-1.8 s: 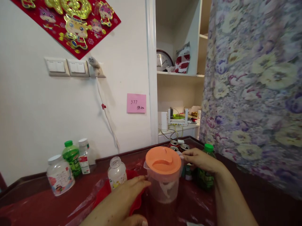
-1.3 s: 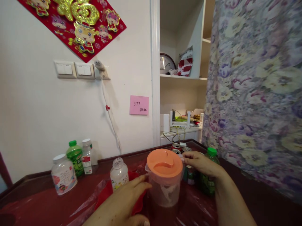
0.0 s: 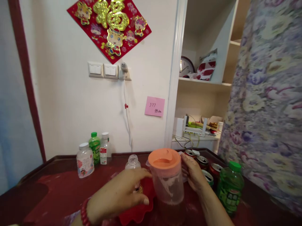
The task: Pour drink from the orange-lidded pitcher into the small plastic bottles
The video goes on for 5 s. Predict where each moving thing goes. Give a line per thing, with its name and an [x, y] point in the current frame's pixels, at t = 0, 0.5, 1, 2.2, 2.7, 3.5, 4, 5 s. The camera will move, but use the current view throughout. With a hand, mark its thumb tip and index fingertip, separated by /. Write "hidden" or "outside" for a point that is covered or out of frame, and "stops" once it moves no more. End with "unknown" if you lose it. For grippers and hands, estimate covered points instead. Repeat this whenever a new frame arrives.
clear pitcher with orange lid: [167, 182] [168, 180] [166, 176] hidden [158, 171] [159, 169] stops
small clear uncapped bottle with yellow label: [133, 173] [133, 173] [131, 180] stops
left hand: [150, 201]/[155, 178] [126, 167]/[126, 152] [133, 184]/[134, 163] [134, 186]/[133, 169] stops
right hand: [181, 153]/[182, 162] [183, 152]/[186, 160] [182, 147]/[186, 154] unknown

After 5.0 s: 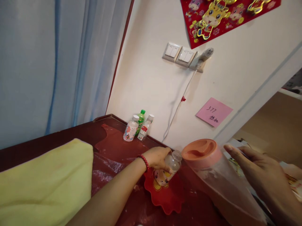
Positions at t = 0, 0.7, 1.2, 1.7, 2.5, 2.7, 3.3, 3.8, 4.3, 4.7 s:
right hand: [227, 148]/[231, 159] [226, 148]/[230, 159] [227, 148]/[232, 159] [226, 147]/[231, 158] [224, 146]/[227, 154] [224, 146]/[227, 155] [226, 148]/[230, 159] stops

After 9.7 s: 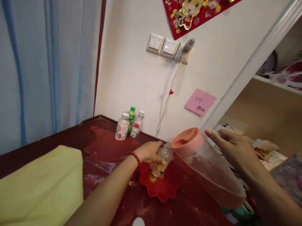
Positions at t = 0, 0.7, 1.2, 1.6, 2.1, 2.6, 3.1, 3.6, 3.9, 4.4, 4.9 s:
right hand: [208, 131]/[219, 145] [207, 130]/[217, 144] [207, 131]/[218, 145] [206, 130]/[216, 143] [203, 129]/[217, 144] stops

